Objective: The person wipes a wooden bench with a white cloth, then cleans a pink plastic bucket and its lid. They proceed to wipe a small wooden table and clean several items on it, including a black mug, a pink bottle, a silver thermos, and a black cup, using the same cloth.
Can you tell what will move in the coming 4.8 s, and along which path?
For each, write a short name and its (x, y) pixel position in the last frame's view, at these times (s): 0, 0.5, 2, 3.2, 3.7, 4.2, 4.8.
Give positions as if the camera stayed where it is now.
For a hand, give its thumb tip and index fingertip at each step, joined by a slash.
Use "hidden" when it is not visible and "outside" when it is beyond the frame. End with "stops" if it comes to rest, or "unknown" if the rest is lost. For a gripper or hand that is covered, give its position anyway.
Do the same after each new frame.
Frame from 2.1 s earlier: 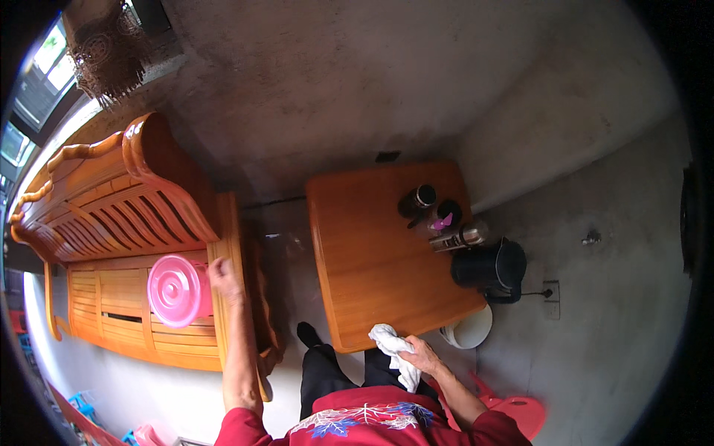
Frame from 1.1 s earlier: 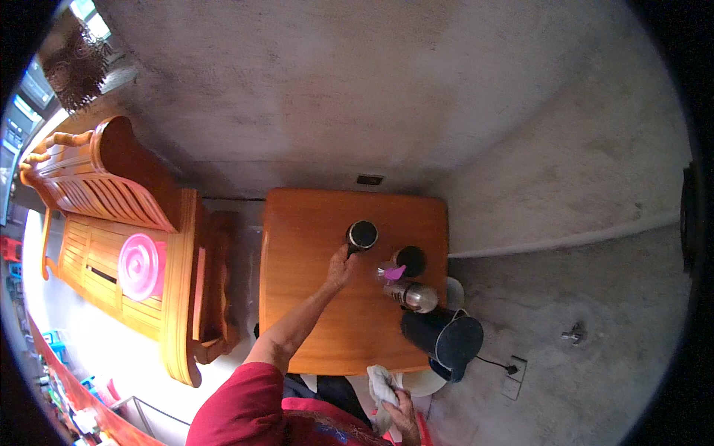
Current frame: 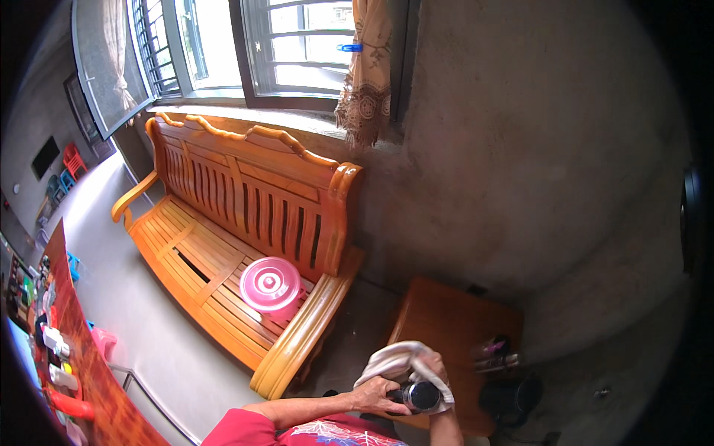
white cloth: (402, 361) (426, 346) (387, 367) (352, 379) (371, 380) (368, 345) (376, 362)
black mug with handle: (419, 396) (396, 342) (364, 341) (347, 405) (359, 353) (400, 356) (386, 400)
left hand: (407, 412)/(387, 399) (392, 367)/(380, 363) (342, 342)/(337, 358) (334, 417)/(335, 392) (348, 363)/(348, 366) (398, 398)/(373, 378) (383, 416)/(380, 385)
right hand: (418, 355)/(408, 354) (393, 375)/(415, 357) (387, 349)/(398, 330) (367, 388)/(354, 379) (379, 374)/(390, 361) (418, 365)/(397, 360) (387, 384)/(379, 370)

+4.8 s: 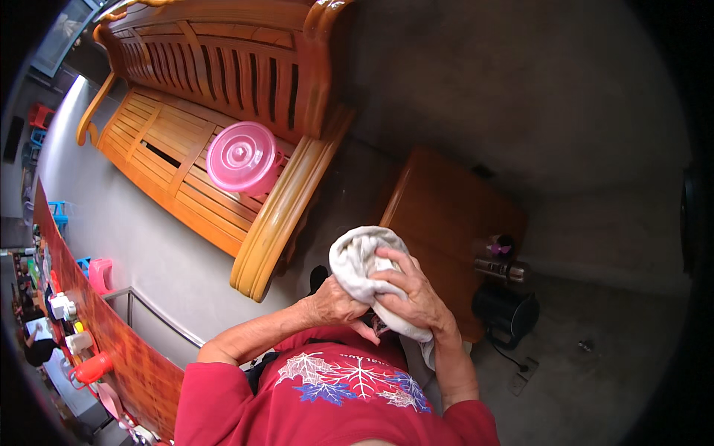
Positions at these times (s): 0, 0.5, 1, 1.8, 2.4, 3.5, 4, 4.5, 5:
white cloth: (368, 268) (349, 233) (363, 226) (354, 271) (408, 250) (385, 282) (385, 278) (412, 246) (377, 287)
black mug with handle: (379, 321) (371, 279) (394, 290) (361, 354) (353, 261) (323, 241) (325, 240) (345, 272) (349, 283)
left hand: (375, 339)/(373, 299) (369, 331)/(339, 300) (386, 351)/(376, 318) (353, 370)/(383, 319) (367, 287)/(331, 240) (357, 284)/(339, 226) (322, 284)/(326, 209) (355, 325)/(357, 255) (362, 309)/(360, 258)
right hand: (381, 300)/(372, 280) (395, 249)/(368, 242) (406, 253)/(390, 238) (388, 289)/(371, 278) (379, 291)/(389, 277) (403, 285)/(400, 260) (346, 312)/(352, 300) (391, 285)/(405, 248) (389, 276)/(365, 259)

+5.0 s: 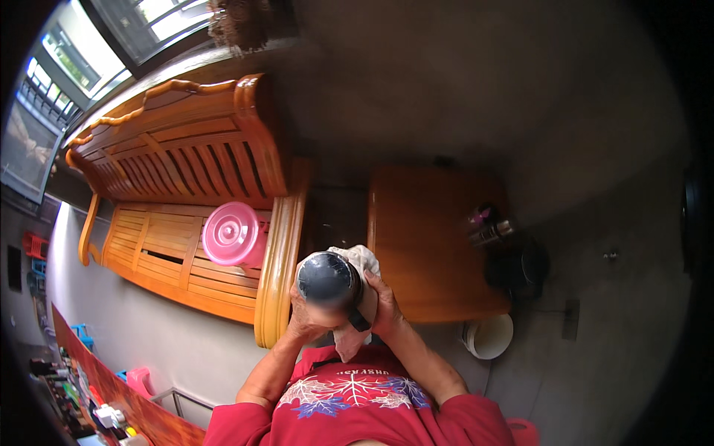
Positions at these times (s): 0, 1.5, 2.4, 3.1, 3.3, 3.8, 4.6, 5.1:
white cloth: (361, 284) (412, 235) (384, 232) (396, 268) (420, 244) (431, 287) (455, 267) (431, 246)
black mug with handle: (329, 284) (372, 242) (356, 200) (415, 174) (423, 177) stops
pink pump bottle: (477, 219) (477, 219) (477, 219) (477, 219) (477, 219) (477, 219) (444, 221) (422, 248)
left hand: (352, 305)/(334, 263) (371, 272)/(372, 272) (356, 225)/(357, 227) (413, 188)/(410, 192) (418, 191)/(414, 194) (448, 232)/(449, 210) (445, 242)/(435, 222) (434, 275)/(415, 227)
right hand: (367, 271)/(342, 266) (402, 250)/(406, 233) (384, 255)/(377, 246) (403, 288)/(394, 274) (416, 261)/(417, 244) (429, 302)/(429, 293) (460, 269)/(457, 266) (432, 216)/(416, 206)

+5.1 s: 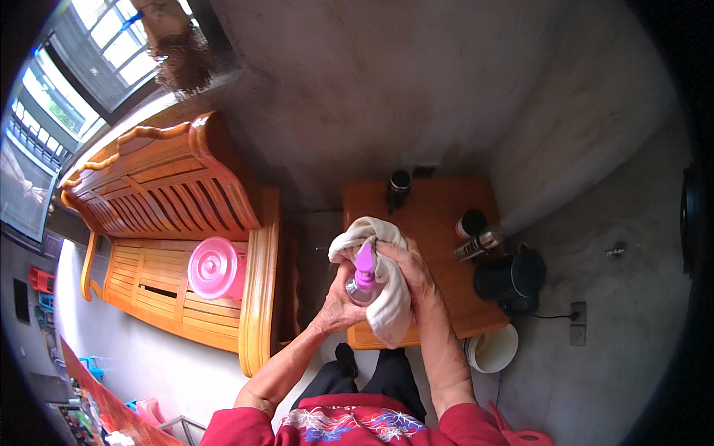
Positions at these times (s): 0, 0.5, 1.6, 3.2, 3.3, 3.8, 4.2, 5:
white cloth: (386, 273) (371, 316) (264, 315) (298, 319) (288, 338) (287, 369) (270, 339) (336, 367)
pink pump bottle: (363, 280) (320, 320) (256, 371) (205, 334) (208, 341) (221, 345) (229, 378) (300, 388)
left hand: (389, 306)/(369, 254) (353, 331)/(324, 298) (296, 373)/(286, 323) (261, 340)/(230, 289) (252, 341)/(227, 292) (252, 341)/(222, 294) (276, 386)/(237, 321) (328, 383)/(297, 337)
right hand: (381, 241)/(367, 231) (380, 319)/(391, 287) (279, 356)/(274, 327) (285, 346)/(295, 314) (290, 331)/(284, 305) (277, 354)/(280, 352) (264, 369)/(270, 323) (340, 334)/(312, 329)

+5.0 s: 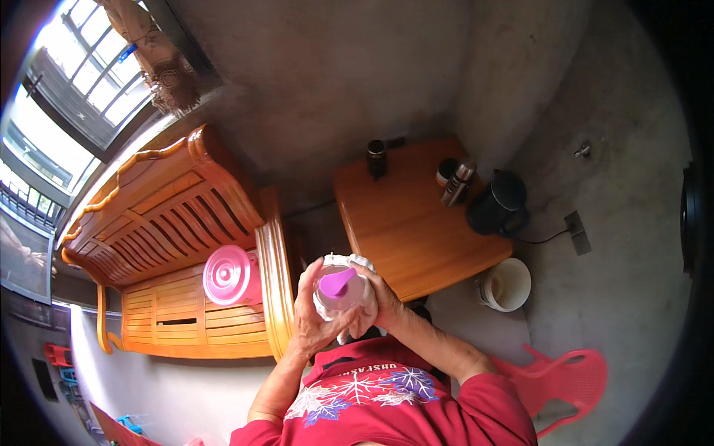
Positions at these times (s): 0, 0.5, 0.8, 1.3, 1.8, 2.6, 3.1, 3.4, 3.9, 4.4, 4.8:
white cloth: (364, 299) (420, 266) (438, 239) (472, 255) (483, 266) (483, 263) (451, 157) (370, 191) (316, 200) (330, 261) (334, 194)
pink pump bottle: (338, 290) (413, 215) (419, 189) (402, 166) (401, 161) stops
silver thermos: (457, 184) (457, 184) (457, 184) (457, 184) (457, 184) (459, 186) (422, 193) (385, 222) (338, 252) (280, 236) (337, 256)
left hand: (362, 310)/(323, 267) (421, 250)/(398, 219) (429, 221)/(406, 199) (403, 184)/(388, 174) (401, 180)/(385, 170) (465, 199)/(454, 180) (438, 204)/(418, 186) (400, 227)/(379, 208) (359, 272)/(323, 231) (299, 251)/(283, 234) (337, 255)/(318, 221)
right hand: (358, 264)/(333, 270) (426, 228)/(406, 234) (442, 220)/(434, 221) (477, 246)/(469, 250) (492, 259)/(488, 264) (490, 256)/(483, 261) (439, 187)/(446, 163) (378, 201)/(373, 184) (345, 198)/(325, 194) (318, 288)/(315, 250) (329, 181)/(312, 183)

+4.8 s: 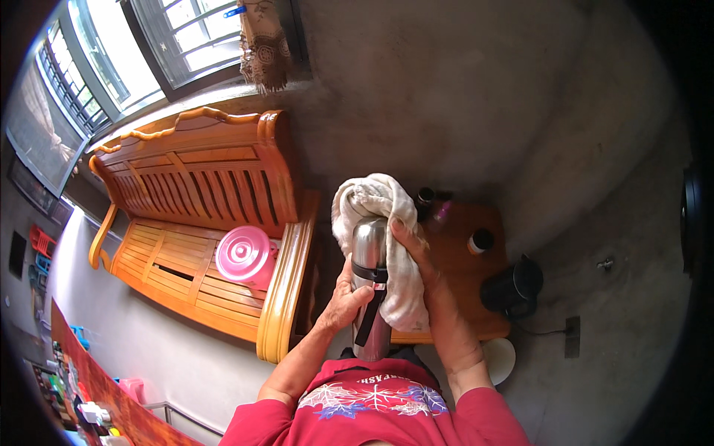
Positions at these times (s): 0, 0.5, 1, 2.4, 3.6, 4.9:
white cloth: (390, 234) (386, 309) (391, 285) (381, 321) (359, 319) (382, 315)
silver thermos: (370, 288) (354, 248) (325, 245) (350, 261) (314, 276) (366, 273)
left hand: (370, 286)/(362, 248) (330, 251)/(357, 233) (348, 251)/(317, 227) (328, 267)/(339, 227) (326, 299)/(310, 249) (380, 301)/(359, 268)
right hand: (394, 223)/(373, 215) (385, 310)/(380, 282) (357, 317)/(366, 301) (369, 334)/(385, 292) (374, 278)/(350, 279) (397, 287)/(383, 286)

